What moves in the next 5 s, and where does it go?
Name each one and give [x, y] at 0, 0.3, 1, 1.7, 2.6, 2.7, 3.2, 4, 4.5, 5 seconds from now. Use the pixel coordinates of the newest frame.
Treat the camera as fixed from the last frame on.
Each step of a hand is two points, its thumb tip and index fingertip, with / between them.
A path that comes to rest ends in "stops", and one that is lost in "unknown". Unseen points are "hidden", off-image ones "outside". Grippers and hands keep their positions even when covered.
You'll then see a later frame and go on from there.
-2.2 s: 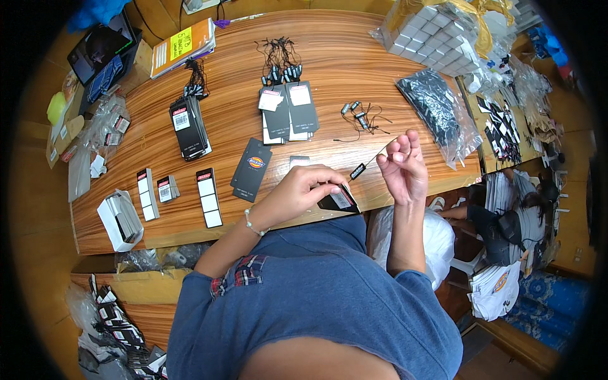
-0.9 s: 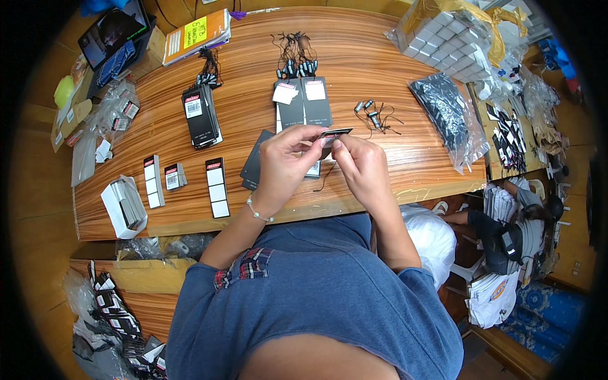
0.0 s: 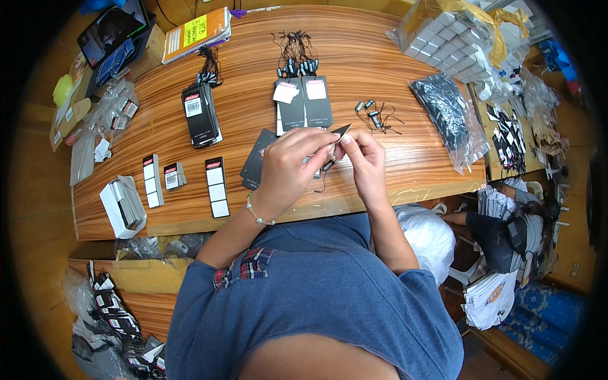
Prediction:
black hang tag with barcode label: [338, 133] [334, 141] [313, 113] [341, 154] [368, 155] [361, 158] [376, 178] [349, 178] [341, 179] [352, 161]
black string with plastic seal: [328, 165] [323, 176] [325, 176] [364, 136] [395, 151] [391, 152] [365, 178] [366, 144] [374, 143] [388, 140]
long white strip tag with red top: [218, 188] [218, 188] [218, 188] [218, 188] [218, 188] [215, 188] [306, 152] [357, 154] [350, 122] hidden
left hand: [329, 148]/[332, 137] [331, 151]/[336, 139] [336, 154]/[349, 148] [333, 151]/[341, 137] [215, 183]/[201, 159] [216, 185]/[201, 161] [303, 144]/[291, 120] [352, 156]/[357, 147] [353, 154]/[365, 149] [339, 141]/[345, 146]
right hand: [344, 137]/[338, 146] [347, 142]/[350, 140] [355, 135]/[352, 134] [429, 122]/[427, 116] [422, 143]/[429, 128] [421, 141]/[426, 127] [377, 150]/[382, 141] [368, 148]/[374, 136] [383, 134]/[380, 134] [434, 125]/[428, 125]

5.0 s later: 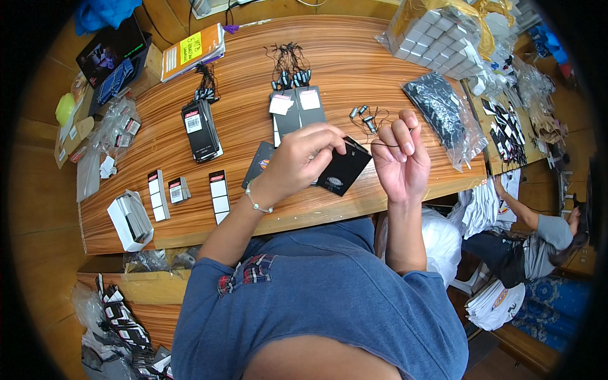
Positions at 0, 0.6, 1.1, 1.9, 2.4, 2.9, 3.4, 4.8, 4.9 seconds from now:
black hang tag with barcode label: [345, 167] [362, 180] [347, 156] [331, 139] [328, 141] [320, 145] [329, 154] [324, 167] [312, 173]
black string with plastic seal: [378, 144] [383, 143] [378, 144] [325, 131] [345, 141] [317, 129] [324, 141] [341, 155] [338, 148]
long white strip tag with red top: hidden hidden [361, 148] [337, 123] hidden hidden hidden hidden hidden
left hand: [331, 149]/[338, 154] [362, 183]/[357, 149] [340, 169]/[326, 167] [331, 149]/[318, 146] [321, 151]/[311, 147] [317, 138]/[304, 136] [323, 141]/[321, 136] [333, 154]/[340, 147] [331, 152]/[339, 141]
right hand: [422, 125]/[416, 125] [428, 122]/[423, 123] [435, 129]/[428, 127] [395, 132]/[390, 128] [354, 141]/[355, 136] [357, 146]/[357, 134] [343, 151]/[347, 139] [344, 160]/[345, 138] [340, 162]/[336, 139]

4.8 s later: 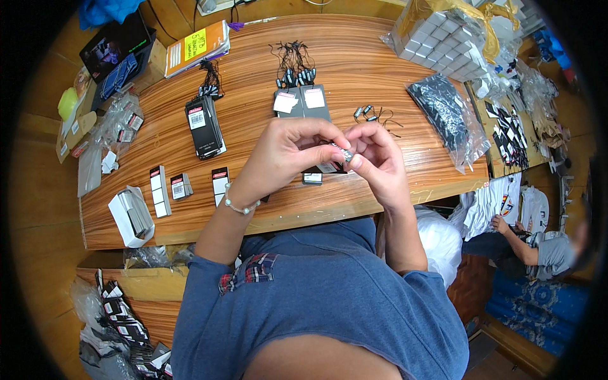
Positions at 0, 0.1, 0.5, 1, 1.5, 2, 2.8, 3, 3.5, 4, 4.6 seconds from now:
black hang tag with barcode label: [329, 165] [317, 171] [342, 167] [315, 135] [288, 112] stops
black string with plastic seal: [346, 154] [343, 147] [363, 140] [348, 74] [291, 73] [293, 81] hidden hidden hidden hidden hidden
black hang tag with logo: [262, 168] [262, 168] [262, 168] [262, 168] [262, 168] [262, 168] [265, 172] [265, 177] [265, 193] [289, 208] [298, 212]
small barcode tag: [312, 177] [312, 177] [312, 177] [312, 177] [312, 177] [312, 177] [311, 171] [311, 171] [317, 171] [291, 197] [299, 203]
left hand: [339, 153]/[345, 146] [336, 150]/[344, 140] [328, 126]/[329, 102] [315, 124]/[313, 99] [287, 103]/[281, 87] [266, 135]/[254, 110] [264, 179]/[271, 140] [264, 187]/[265, 149] [267, 183]/[259, 166] [282, 194]/[274, 176] [290, 197]/[292, 189]
right hand: [349, 158]/[350, 137] [345, 160]/[341, 138] [372, 129]/[357, 137] [361, 55]/[350, 58] [294, 4]/[287, 12] [286, 41]/[287, 45] [321, 169]/[324, 157] [320, 176]/[322, 157] [320, 171]/[323, 159] [302, 189]/[304, 171] [377, 107]/[379, 106]

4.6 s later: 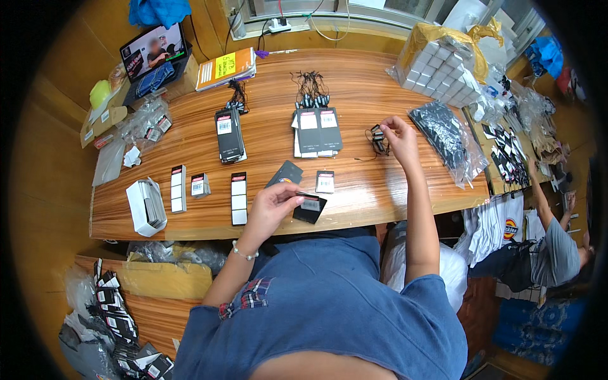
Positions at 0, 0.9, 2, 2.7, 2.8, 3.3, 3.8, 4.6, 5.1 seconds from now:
black hang tag with logo: [309, 208] [314, 218] [282, 173] [273, 168] [273, 169] [275, 159] [274, 165] [286, 179] [350, 191]
small barcode tag: [310, 203] [321, 214] [286, 167] [278, 163] [278, 163] hidden hidden hidden hidden
black string with plastic seal: [379, 136] [331, 177] [310, 172] [299, 169] [299, 170] [299, 170] [289, 184] [294, 176] [353, 195]
left hand: [302, 199]/[304, 192] [315, 205]/[322, 201] [277, 165]/[277, 155] [273, 164]/[270, 152] [273, 165]/[270, 153] [273, 167]/[275, 157] [277, 173]/[277, 162] [287, 181]/[288, 163] [238, 196]/[232, 173]
right hand: [381, 127]/[382, 126] [368, 147]/[360, 142] [309, 165]/[313, 154] [287, 161]/[290, 155] [286, 161]/[289, 153] [287, 163]/[291, 154] [288, 160]/[294, 149] [357, 124]/[350, 125] [368, 169]/[369, 162]

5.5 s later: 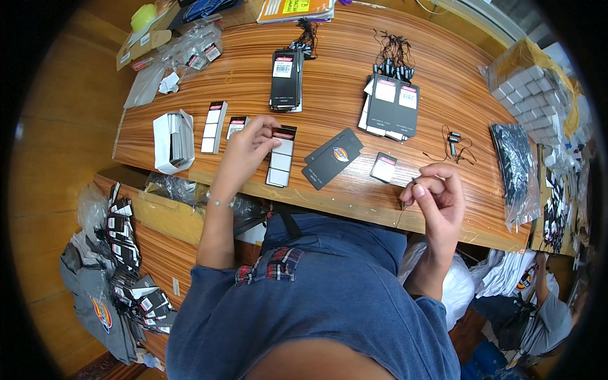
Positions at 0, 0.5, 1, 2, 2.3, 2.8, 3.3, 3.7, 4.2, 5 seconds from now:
black hang tag with logo: [407, 199] [407, 191] [403, 198] [395, 196] [406, 194] [426, 192] [398, 170] [397, 181] [392, 191] [380, 197]
black string with plastic seal: [404, 203] [399, 213] [399, 210] [401, 201] [418, 190] [432, 178] [402, 164] [403, 159] [401, 170] [399, 176]
long white strip tag with red top: [281, 156] [416, 174] [417, 180] [403, 152] [394, 152] hidden hidden hidden hidden hidden
left hand: [281, 146]/[278, 123] [383, 175]/[388, 163] [389, 181]/[397, 167] [392, 181]/[405, 178] [397, 195]/[406, 195] [401, 189]/[404, 177] [397, 171]/[404, 158] [400, 160]/[404, 151] [397, 165]/[398, 163] [399, 169]/[398, 174]
right hand: [416, 186]/[421, 171] [404, 178]/[415, 167] [409, 178]/[420, 169] [421, 177]/[421, 169] [447, 174]/[444, 173] [494, 177]/[489, 173] [462, 179]/[464, 171] [422, 178]/[431, 171] [412, 183]/[419, 174] [406, 189]/[412, 189]

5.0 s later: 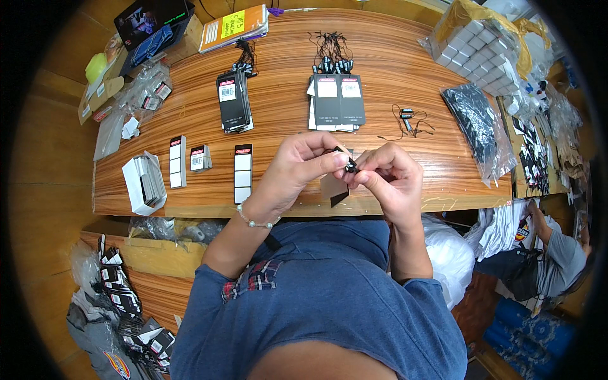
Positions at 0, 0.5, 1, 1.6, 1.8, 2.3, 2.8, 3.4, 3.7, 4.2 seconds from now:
black hang tag with logo: [334, 188] [335, 194] [345, 179] [400, 155] [396, 157] [395, 158] [396, 180] [362, 165] [338, 145] [323, 103]
small barcode tag: hidden hidden hidden [400, 167] [396, 170] [396, 171] hidden hidden hidden [324, 88]
black string with plastic seal: [348, 163] [348, 169] [351, 154] [393, 183] [382, 192] [382, 193] [404, 164] [390, 109] [375, 91] [343, 54]
long white strip tag with red top: hidden hidden hidden [402, 132] [399, 133] [399, 133] [380, 144] [346, 163] hidden hidden
left hand: [345, 157]/[347, 161] [348, 164]/[349, 165] [348, 151]/[351, 151] [389, 191]/[390, 185] [378, 201]/[378, 194] [377, 203]/[379, 196] [406, 168]/[404, 157] [359, 144]/[361, 122] [355, 146]/[358, 126] [326, 84]/[322, 72]
right hand: [357, 174]/[364, 172] [355, 175]/[362, 174] [383, 165]/[380, 153] [444, 175]/[441, 173] [414, 186]/[412, 184] [399, 189]/[400, 188] [405, 173]/[396, 158] [401, 93]/[389, 91] [385, 72]/[375, 64] [369, 3]/outside

